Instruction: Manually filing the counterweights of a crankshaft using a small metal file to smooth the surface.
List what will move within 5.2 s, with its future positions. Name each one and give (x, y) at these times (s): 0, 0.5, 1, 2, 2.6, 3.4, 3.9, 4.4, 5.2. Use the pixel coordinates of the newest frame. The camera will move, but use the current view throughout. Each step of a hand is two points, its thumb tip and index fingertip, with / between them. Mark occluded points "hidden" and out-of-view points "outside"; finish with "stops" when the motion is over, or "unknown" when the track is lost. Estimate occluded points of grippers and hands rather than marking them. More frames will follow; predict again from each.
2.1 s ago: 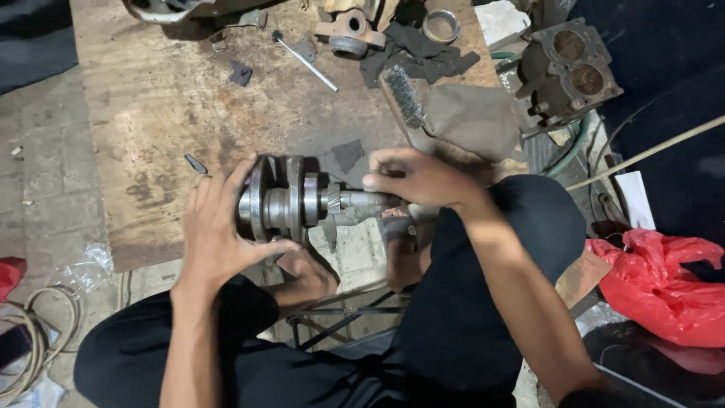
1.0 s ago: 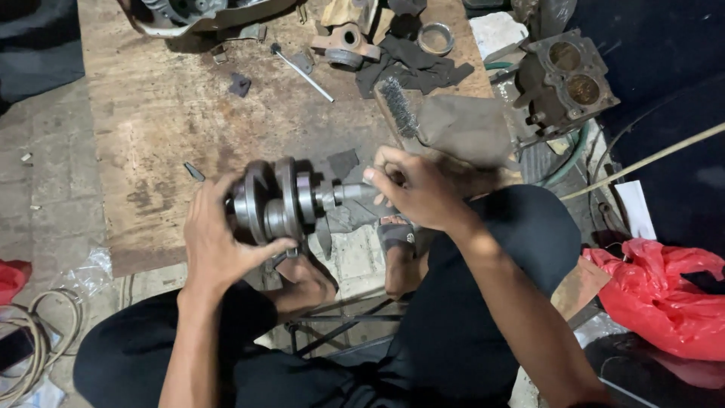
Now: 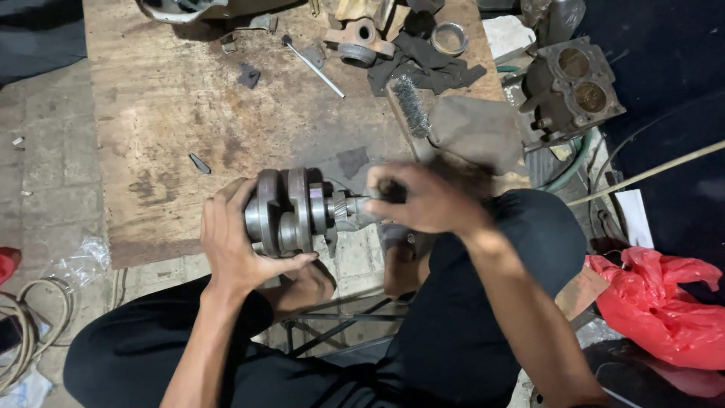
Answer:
small sandpaper scrap: (366, 202) (375, 199) (351, 198) (371, 203) (370, 203) (374, 202) (357, 205) (364, 204) (377, 201)
right hand: (368, 211)/(375, 198) (373, 208)/(381, 202) (359, 202)/(366, 199) (363, 203)/(378, 202) (364, 201)/(376, 202) (368, 204)/(383, 207) (355, 206)/(372, 208) (362, 209)/(373, 203) (371, 195)/(379, 197)

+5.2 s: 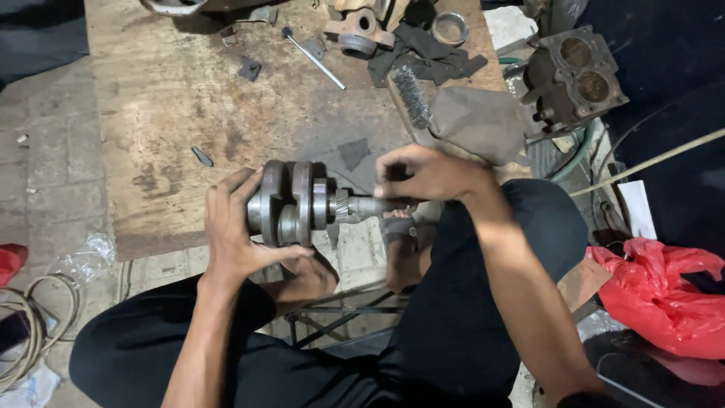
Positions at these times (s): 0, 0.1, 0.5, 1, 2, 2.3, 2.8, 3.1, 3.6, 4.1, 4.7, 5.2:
steel crankshaft: (301, 204) (300, 204) (300, 205) (302, 173) (303, 194) (302, 189) (307, 174) (310, 171) (307, 168) (307, 167) (309, 171) (309, 174)
small sandpaper scrap: (377, 193) (372, 189) (380, 175) (375, 144) (375, 185) (382, 167) (397, 176) (401, 175) (386, 173) (393, 173) (379, 181) (394, 183)
left hand: (310, 252)/(262, 175) (310, 254)/(259, 175) (307, 252)/(255, 174) (300, 225)/(264, 125) (314, 242)/(263, 164) (314, 234)/(264, 154) (334, 176)/(259, 143) (333, 167)/(271, 141) (315, 154)/(277, 139) (318, 153)/(270, 125) (317, 156)/(277, 130) (315, 156)/(292, 135)
right hand: (372, 186)/(380, 188) (367, 187)/(374, 188) (376, 176)/(379, 177) (377, 133)/(381, 144) (377, 194)/(386, 189) (381, 171)/(385, 165) (398, 181)/(397, 167) (400, 183)/(399, 168) (386, 180)/(386, 159) (391, 179)/(387, 172) (383, 185)/(389, 178) (392, 187)/(393, 185)

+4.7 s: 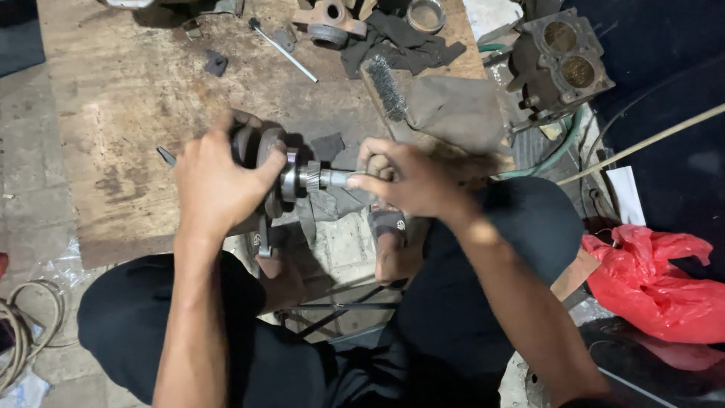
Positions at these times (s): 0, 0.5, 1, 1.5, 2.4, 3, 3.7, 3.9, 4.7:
small sandpaper scrap: (351, 178) (366, 180) (353, 181) (345, 180) (353, 187) (355, 189) (361, 188) (343, 185) (339, 185)
left hand: (284, 154)/(244, 127) (283, 154)/(259, 132) (281, 155)/(257, 134) (277, 156)/(258, 133) (281, 162)/(258, 134) (278, 166)/(255, 139) (276, 166)/(255, 138) (275, 173)/(253, 142) (274, 172)/(251, 144)
right hand: (355, 182)/(362, 174) (364, 184)/(364, 182) (356, 186)/(364, 176) (350, 182)/(364, 182) (356, 193)/(363, 183) (358, 194)/(366, 183) (361, 187)/(364, 189) stops

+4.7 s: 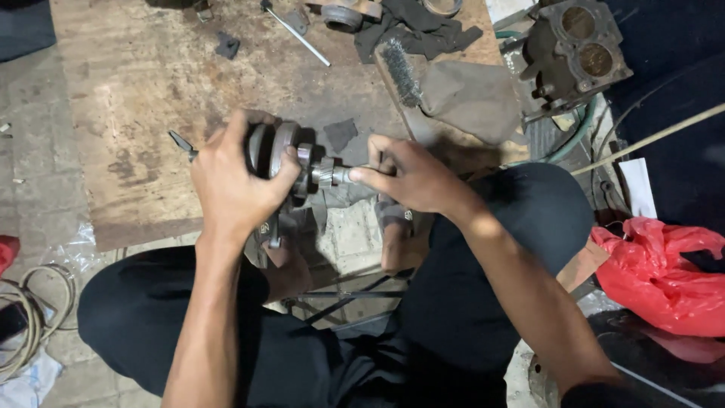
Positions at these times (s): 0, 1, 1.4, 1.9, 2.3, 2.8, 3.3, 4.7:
small sandpaper scrap: (352, 171) (387, 167) (385, 179) (365, 179) (359, 178) (362, 177) (367, 176) (379, 181)
left hand: (288, 157)/(265, 128) (287, 160)/(266, 128) (291, 164)/(269, 128) (294, 173)/(269, 135) (292, 167)/(269, 132) stops
right hand: (357, 170)/(373, 172) (389, 167)/(387, 163) (387, 183)/(386, 173) (369, 182)/(367, 171) (361, 176)/(361, 171) (365, 183)/(365, 174) (368, 182)/(371, 180) (375, 181)/(385, 178)

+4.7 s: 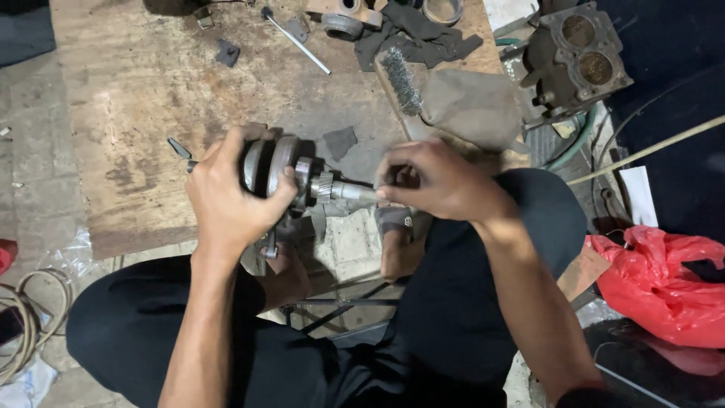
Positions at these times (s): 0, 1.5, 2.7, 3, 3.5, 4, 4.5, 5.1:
small sandpaper scrap: (379, 190) (382, 180) (380, 193) (364, 190) (375, 193) (362, 193) (373, 192) (360, 186)
left hand: (290, 174)/(269, 141) (297, 156)/(277, 131) (290, 173)/(270, 141) (288, 172)/(267, 139) (290, 173)/(265, 141) (289, 173)/(267, 141) (289, 182)/(267, 145) (288, 182)/(267, 145)
right hand: (376, 191)/(386, 187) (385, 185)/(383, 171) (377, 198)/(383, 187) (367, 198)/(365, 179) (375, 201)/(378, 199) (360, 206)/(355, 173) (373, 196)/(374, 187) (365, 195)/(373, 186)

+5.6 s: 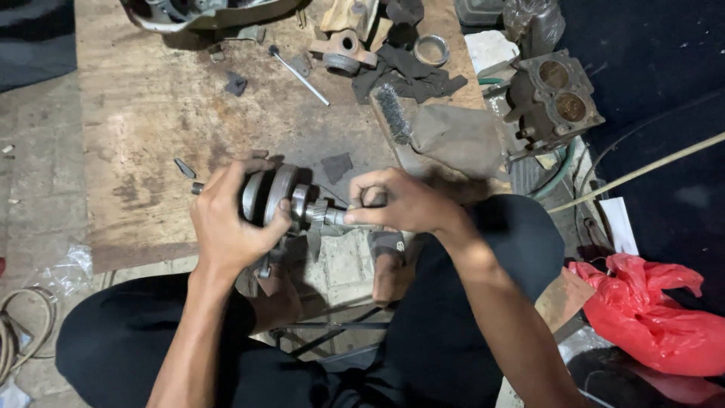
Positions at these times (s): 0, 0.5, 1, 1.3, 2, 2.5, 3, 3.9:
small sandpaper scrap: (348, 212) (368, 214) (370, 221) (371, 226) (357, 220) (350, 216) (368, 224) (360, 220)
right hand: (346, 218)/(359, 214) (361, 217)/(377, 214) (371, 226)/(363, 213) (372, 225)/(379, 220) (353, 228)/(352, 228) (353, 218)/(355, 227) (366, 227)/(356, 224) (361, 225)/(357, 219)

